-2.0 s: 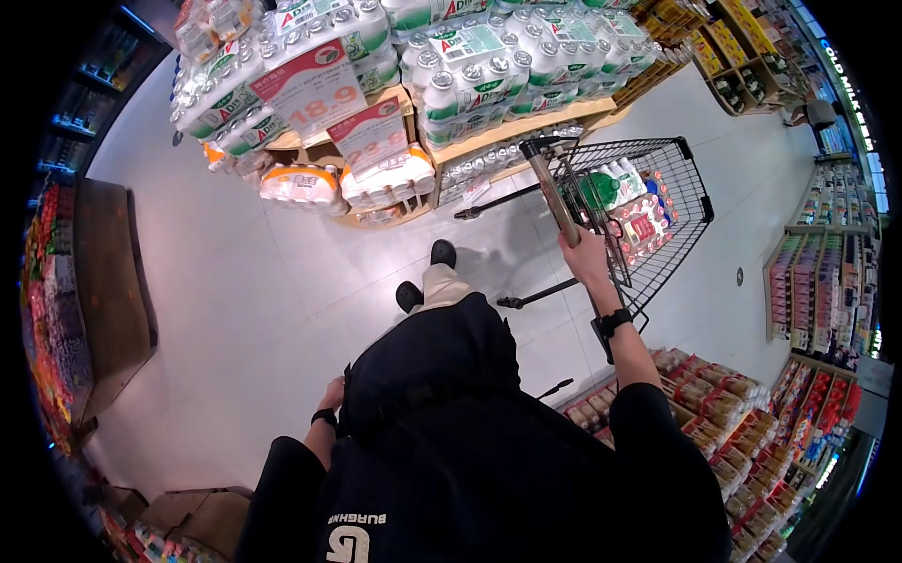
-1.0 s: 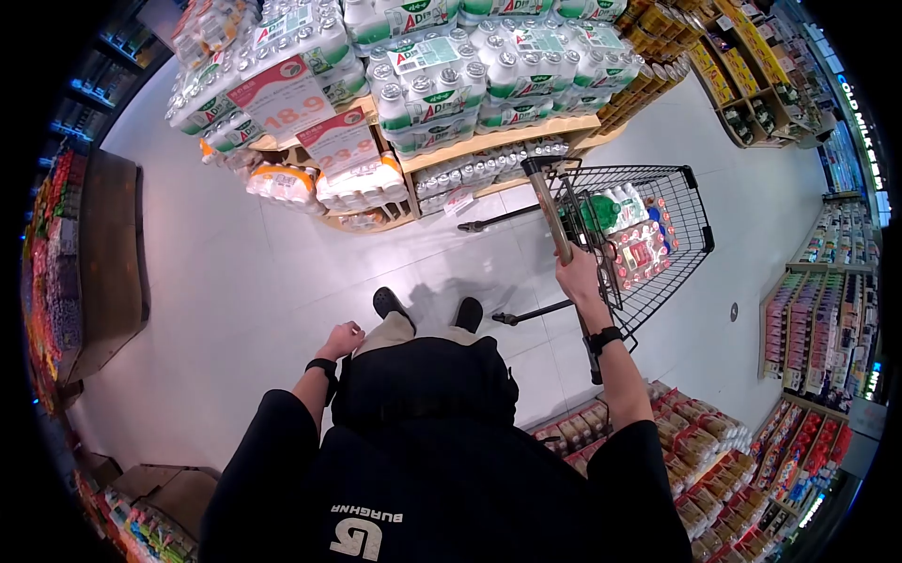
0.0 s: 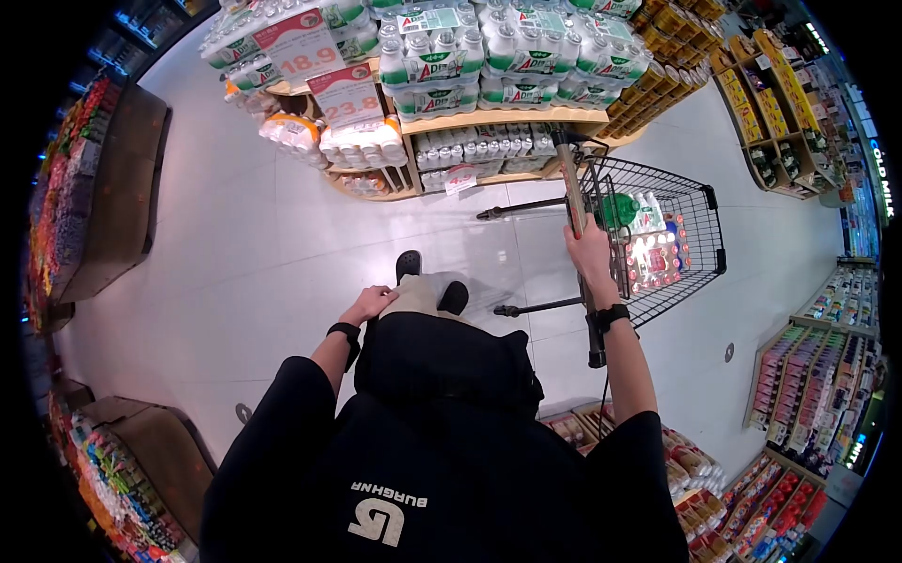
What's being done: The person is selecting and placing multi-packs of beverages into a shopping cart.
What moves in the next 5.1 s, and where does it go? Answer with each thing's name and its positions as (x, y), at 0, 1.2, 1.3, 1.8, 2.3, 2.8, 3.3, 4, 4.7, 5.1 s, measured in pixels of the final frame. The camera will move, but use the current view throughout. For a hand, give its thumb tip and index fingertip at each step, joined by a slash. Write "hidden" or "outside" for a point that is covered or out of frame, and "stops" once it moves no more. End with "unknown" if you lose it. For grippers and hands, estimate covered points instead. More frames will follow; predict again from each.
black wire shopping cart: (643, 245) (653, 240) (654, 236) (657, 212) (659, 193) (663, 191) (701, 207) (727, 196) (732, 168) (734, 162)
left hand: (397, 294)/(392, 294) (589, 205)/(582, 197) (591, 206)/(577, 200) (594, 191)/(575, 185) (588, 203)/(567, 196) (601, 206)/(581, 193) (643, 213)/(619, 202) (687, 208)/(664, 198) (705, 193)/(688, 185) (702, 184)/(696, 174)
right hand: (571, 227)/(582, 223) (577, 264)/(591, 273) (576, 263)/(591, 272) (580, 266)/(591, 271) (577, 274)/(588, 268) (598, 275)/(605, 267) (641, 291)/(648, 279) (689, 268)/(695, 268) (708, 236)/(710, 248) (706, 228)/(708, 244)

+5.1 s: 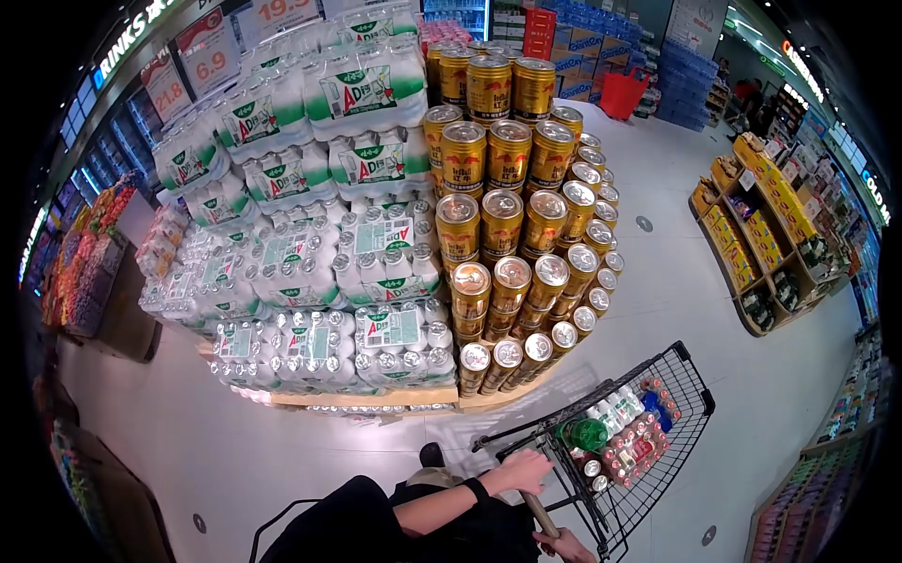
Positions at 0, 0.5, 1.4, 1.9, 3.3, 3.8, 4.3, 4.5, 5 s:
black wire shopping cart: (620, 436) (597, 446) (525, 475) (485, 508) (364, 493) (335, 490) (305, 505) (296, 513) (273, 515)
left hand: (541, 485)/(541, 470) (529, 481)/(520, 477) (459, 499)/(469, 485) (423, 498)/(431, 491) (311, 494)/(324, 490) (288, 489)/(297, 486) (266, 495)/(275, 484) (263, 495)/(268, 481) (245, 495)/(246, 479)
right hand: (533, 534)/(540, 546) (521, 532)/(530, 540) (481, 535)/(489, 541) (444, 538)/(454, 545) (352, 538)/(358, 543) (326, 536)/(333, 541) (289, 527)/(295, 536) (280, 524)/(286, 535) (264, 522)/(271, 531)

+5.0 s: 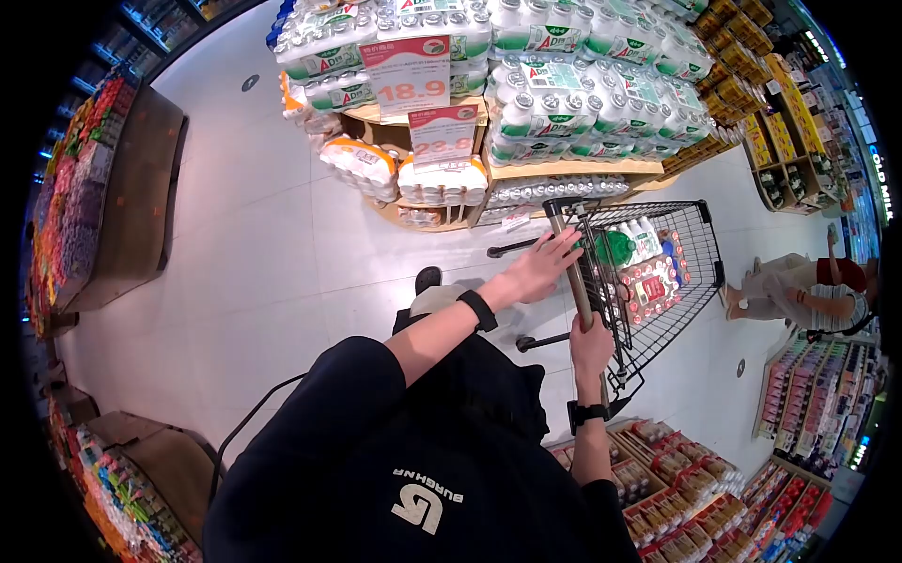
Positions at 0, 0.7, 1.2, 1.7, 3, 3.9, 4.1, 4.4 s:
black wire shopping cart: (636, 279) (611, 263) (592, 256) (583, 260) (590, 268) (588, 279) (593, 276) (596, 274)
left hand: (554, 286)/(580, 249) (507, 290)/(545, 258) (480, 284)/(525, 259) (481, 279)/(509, 255) (505, 276)/(487, 261) (496, 267)/(487, 250) stops
right hand: (579, 316)/(589, 326) (551, 323)/(560, 330) (535, 328)/(546, 330) (516, 324)/(526, 330) (479, 330)/(489, 329) (467, 325)/(480, 324) stops

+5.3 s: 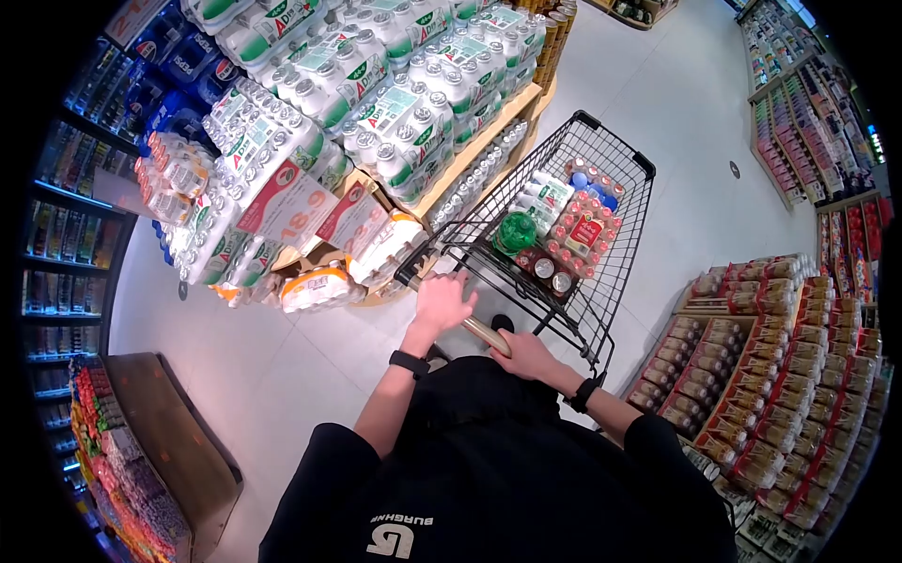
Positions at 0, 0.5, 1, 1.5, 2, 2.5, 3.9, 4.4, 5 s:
black wire shopping cart: (558, 234) (559, 231) (560, 231) (560, 231) (560, 232) (571, 223) (582, 224) (572, 231) (571, 233)
left hand: (474, 292)/(463, 280) (475, 293)/(462, 278) (475, 290)/(462, 283) (476, 290)/(462, 281) (475, 293)/(461, 282) (489, 287)/(475, 275) (497, 267)/(485, 257) stops
right hand: (493, 353)/(501, 344) (493, 352)/(498, 343) (492, 353)/(500, 344) (493, 353)/(500, 344) (502, 361)/(509, 344) (516, 351)/(520, 339) (528, 335)/(524, 322) stops

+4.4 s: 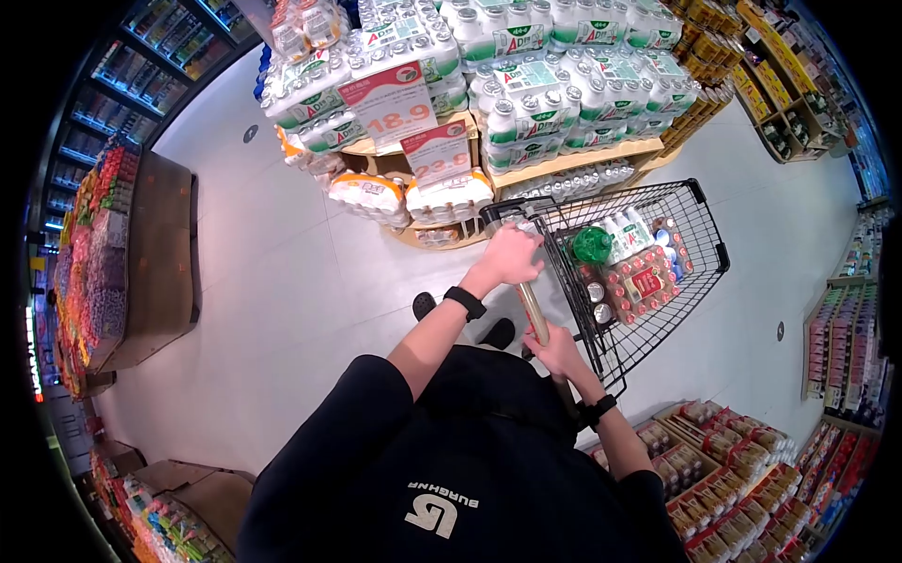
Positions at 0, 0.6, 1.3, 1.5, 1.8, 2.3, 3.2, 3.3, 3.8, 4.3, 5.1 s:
black wire shopping cart: (624, 272) (622, 273) (636, 270) (635, 262) (631, 242) (621, 190) (653, 187) (653, 182) (618, 90) stops
left hand: (539, 264)/(534, 248) (537, 265)/(532, 249) (543, 263)/(535, 249) (545, 268)/(535, 254) (547, 245)/(541, 239) (515, 151)/(518, 147) (501, 27)/(502, 26) outside outside outside outside
right hand: (528, 342)/(530, 328) (527, 341)/(531, 332) (529, 341)/(533, 334) (526, 345)/(534, 333) (524, 344)/(536, 316) (502, 265)/(514, 248) (532, 225)/(545, 217) (536, 218)/(549, 227) outside outside unknown

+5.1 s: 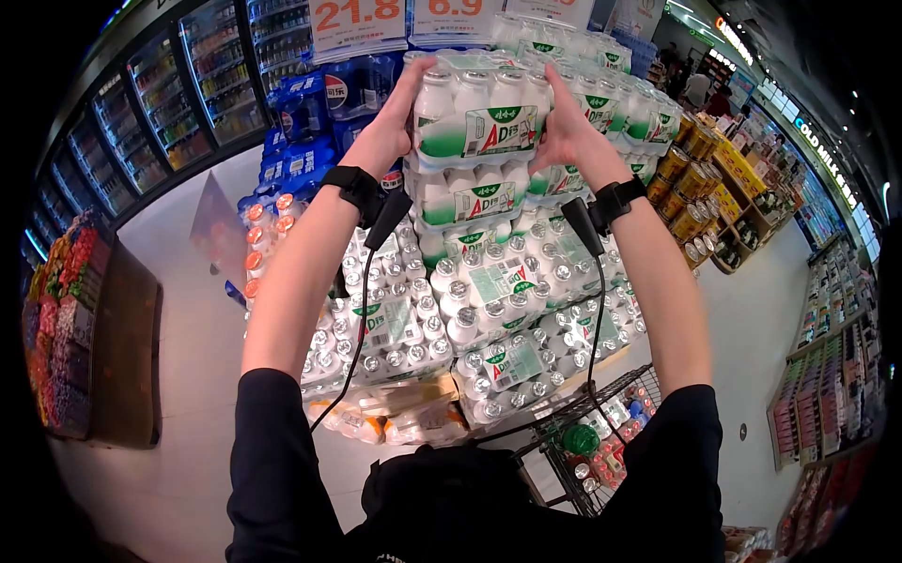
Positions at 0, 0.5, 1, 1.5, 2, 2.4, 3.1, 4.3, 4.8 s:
shrink-wrapped pack of white and green AD milk bottles: (481, 113) (494, 112) (502, 153) (509, 387) (501, 498) (486, 553) outside outside outside
left hand: (435, 55)/(455, 79) (429, 59)/(449, 74) (406, 141)/(427, 145) (430, 381)/(437, 345) (442, 461)/(473, 462) (455, 557)/(457, 540) outside outside (684, 529)/(679, 532)
right hand: (548, 66)/(519, 113) (554, 73)/(520, 104) (598, 152)/(538, 158) (600, 353)/(559, 349) (580, 480)/(548, 473) (577, 535)/(550, 536) outside outside (727, 534)/(701, 540)

